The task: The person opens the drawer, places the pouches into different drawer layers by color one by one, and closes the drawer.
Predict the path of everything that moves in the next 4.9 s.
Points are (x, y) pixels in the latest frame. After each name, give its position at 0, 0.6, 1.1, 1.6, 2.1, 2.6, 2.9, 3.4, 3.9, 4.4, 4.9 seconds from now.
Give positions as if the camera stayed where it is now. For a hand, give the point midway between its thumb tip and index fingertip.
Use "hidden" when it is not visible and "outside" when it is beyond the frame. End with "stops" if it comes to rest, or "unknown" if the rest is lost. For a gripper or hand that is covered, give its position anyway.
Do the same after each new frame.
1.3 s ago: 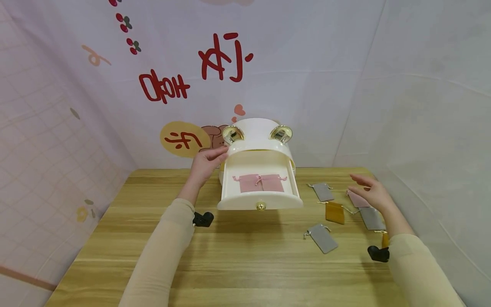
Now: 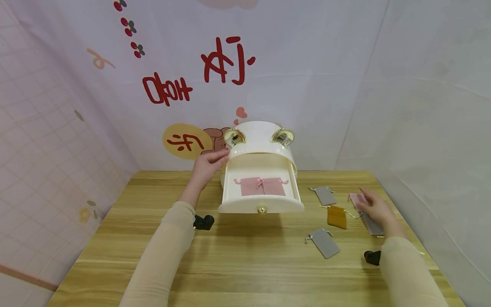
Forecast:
pink drawstring pouch: (357, 200) (356, 200) (355, 200) (354, 200) (355, 201) (354, 199) (354, 199) (348, 190) (342, 181) (332, 176) (312, 172)
right hand: (361, 195) (362, 198) (360, 199) (360, 200) (361, 200) (362, 198) (362, 194) (356, 185) (352, 176) (343, 170) (322, 166)

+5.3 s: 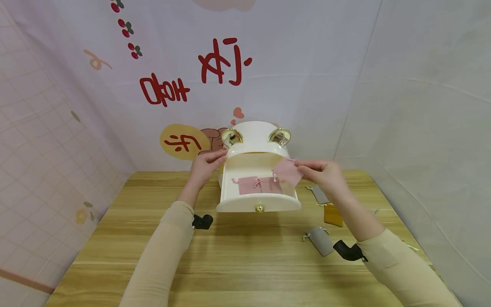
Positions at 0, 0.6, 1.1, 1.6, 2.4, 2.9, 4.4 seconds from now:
pink drawstring pouch: (288, 172) (269, 170) (266, 182) stops
right hand: (297, 167) (280, 166) (283, 169) (289, 169) (308, 185) (311, 195) (290, 216)

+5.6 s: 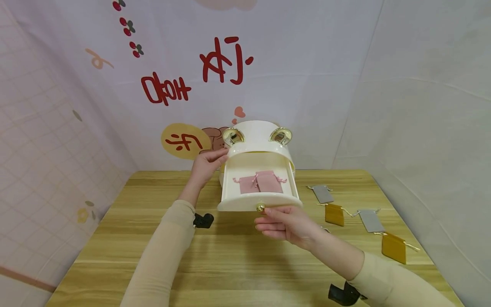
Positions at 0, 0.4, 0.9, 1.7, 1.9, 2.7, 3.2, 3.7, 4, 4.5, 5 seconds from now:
white drawer with arched front: (260, 186) (260, 185) (259, 181) (259, 173) (259, 171) (258, 164) stops
right hand: (262, 215) (261, 212) (261, 203) (261, 186) (260, 182) (259, 169) (262, 176) (264, 191) (262, 192) (257, 189) (255, 187)

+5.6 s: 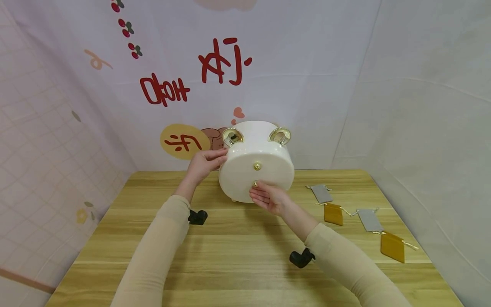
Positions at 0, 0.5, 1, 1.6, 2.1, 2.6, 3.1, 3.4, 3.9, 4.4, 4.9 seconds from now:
white rectangular drawer: (256, 182) (256, 184) (256, 185) (257, 188) (258, 194) (260, 198) (261, 200) (258, 201) (258, 204) stops
right hand: (255, 185) (255, 187) (255, 189) (257, 199) (257, 209) (258, 217) (260, 220) (257, 224) (256, 232) (258, 236) (259, 237)

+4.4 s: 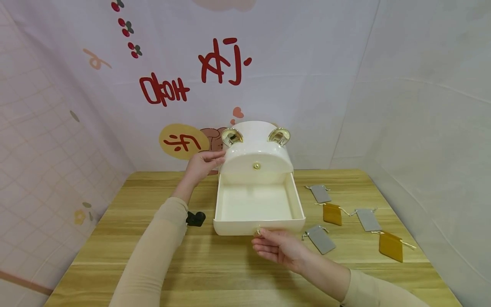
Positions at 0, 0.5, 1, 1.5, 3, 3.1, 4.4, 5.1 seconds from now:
gray drawstring pouch: (321, 240) (321, 240) (321, 240) (321, 240) (321, 240) (321, 240) (322, 240) (323, 228)
right hand: (257, 236) (258, 237) (270, 238) (294, 239) (323, 224) (321, 225) (316, 232) (324, 218)

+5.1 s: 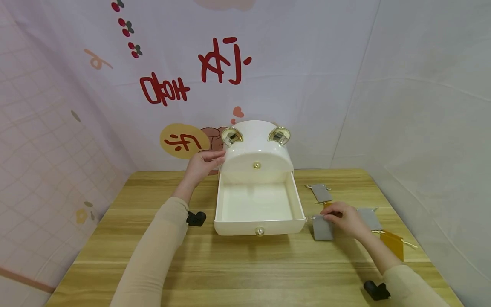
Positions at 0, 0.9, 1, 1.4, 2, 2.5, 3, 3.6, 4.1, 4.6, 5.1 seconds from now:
gray drawstring pouch: (323, 228) (324, 197) (324, 195) (317, 189) (290, 188) (270, 188) (259, 188) (246, 212) stops
right hand: (325, 217) (331, 187) (331, 184) (324, 178) (295, 174) (271, 175) (259, 174) (250, 179) (269, 173) (297, 167) (331, 171)

